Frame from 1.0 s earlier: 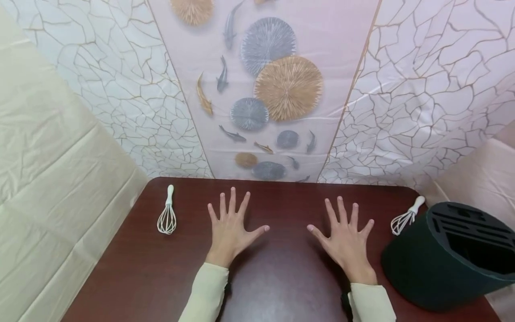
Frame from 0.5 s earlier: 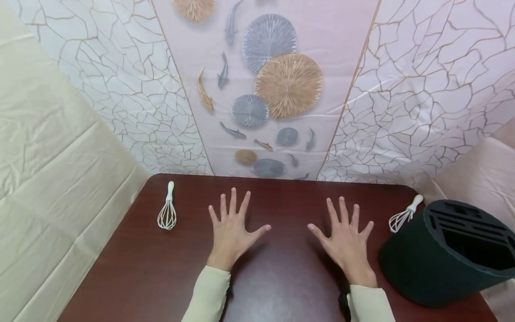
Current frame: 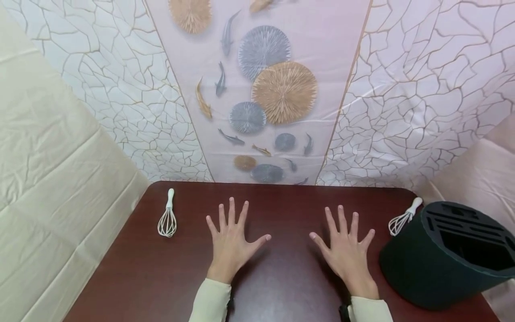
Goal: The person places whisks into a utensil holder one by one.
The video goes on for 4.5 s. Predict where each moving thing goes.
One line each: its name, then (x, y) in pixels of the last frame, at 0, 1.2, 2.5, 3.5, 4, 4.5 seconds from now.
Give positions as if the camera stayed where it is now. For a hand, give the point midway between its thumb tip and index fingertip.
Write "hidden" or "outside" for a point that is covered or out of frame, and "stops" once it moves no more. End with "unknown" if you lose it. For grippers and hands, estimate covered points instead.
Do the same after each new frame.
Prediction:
dark green utensil holder: (444, 255) (444, 255) (444, 255) (435, 250) stops
left hand: (263, 216) (265, 225) (274, 224) (287, 226) (292, 226) (301, 227)
right hand: (323, 219) (337, 224) (415, 240) (474, 252) unknown

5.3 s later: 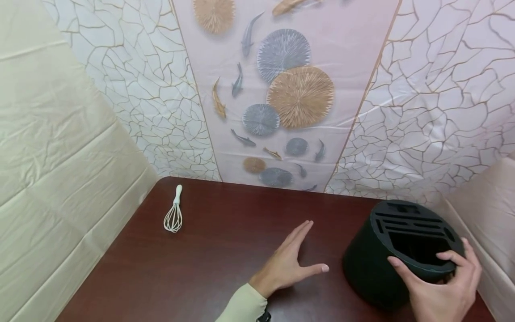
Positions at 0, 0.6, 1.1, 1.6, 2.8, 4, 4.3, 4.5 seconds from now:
dark green utensil holder: (400, 253) (371, 247) (362, 241) (356, 241) (329, 229) (300, 215) (297, 212) (296, 209)
left hand: (325, 241) (338, 243) (339, 239) (334, 236) (313, 224) (286, 211) (283, 207) (283, 205)
right hand: (420, 251) (382, 244) (369, 241) (393, 238) (353, 229) (325, 215) (322, 211) (320, 209)

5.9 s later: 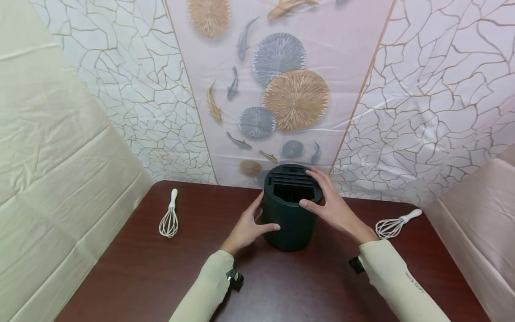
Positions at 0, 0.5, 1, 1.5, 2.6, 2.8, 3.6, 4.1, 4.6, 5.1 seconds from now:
small white whisk: (171, 211) (171, 211) (171, 211) (171, 211) (171, 211) (171, 211) (192, 210) (203, 219) (209, 220) (227, 217)
left hand: (277, 206) (278, 206) (270, 205) (208, 198) (173, 210) (174, 212) (179, 220) (192, 222) (208, 218) (226, 212)

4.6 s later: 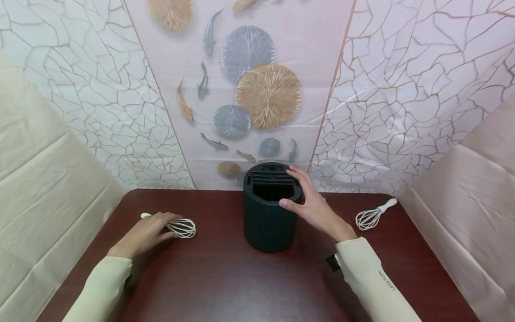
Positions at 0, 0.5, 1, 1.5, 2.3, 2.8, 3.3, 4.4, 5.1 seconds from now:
small white whisk: (170, 224) (193, 220) (188, 233) (180, 232) (179, 236) (190, 227) (194, 212) (206, 182) (212, 168)
left hand: (186, 225) (205, 217) (208, 218) (202, 221) (202, 234) (208, 222) (211, 206) (221, 172) (227, 158)

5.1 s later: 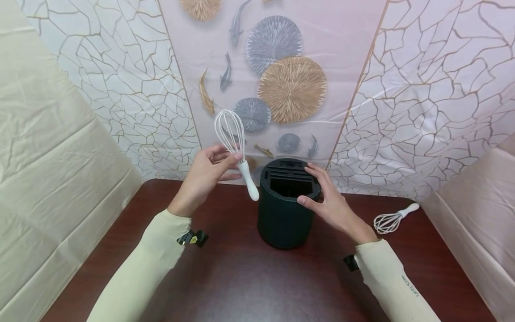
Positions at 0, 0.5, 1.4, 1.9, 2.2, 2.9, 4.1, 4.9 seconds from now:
small white whisk: (240, 158) (248, 145) (268, 154) (273, 161) (273, 163) (276, 166) (282, 183) (282, 182)
left hand: (247, 152) (256, 139) (271, 141) (278, 149) (278, 152) (285, 150) (293, 178) (292, 175)

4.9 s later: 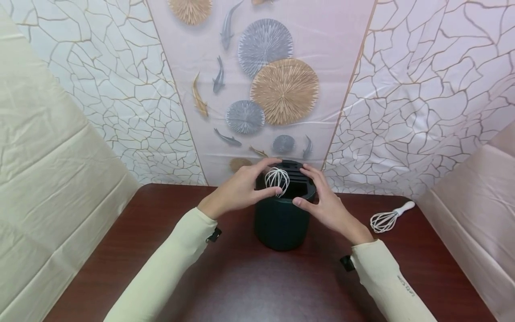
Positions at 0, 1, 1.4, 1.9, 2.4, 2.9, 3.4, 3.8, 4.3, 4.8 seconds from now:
right hand: (301, 182) (301, 182) (301, 182) (301, 182) (301, 182) (301, 182) (301, 182) (301, 181) (310, 180) (345, 184)

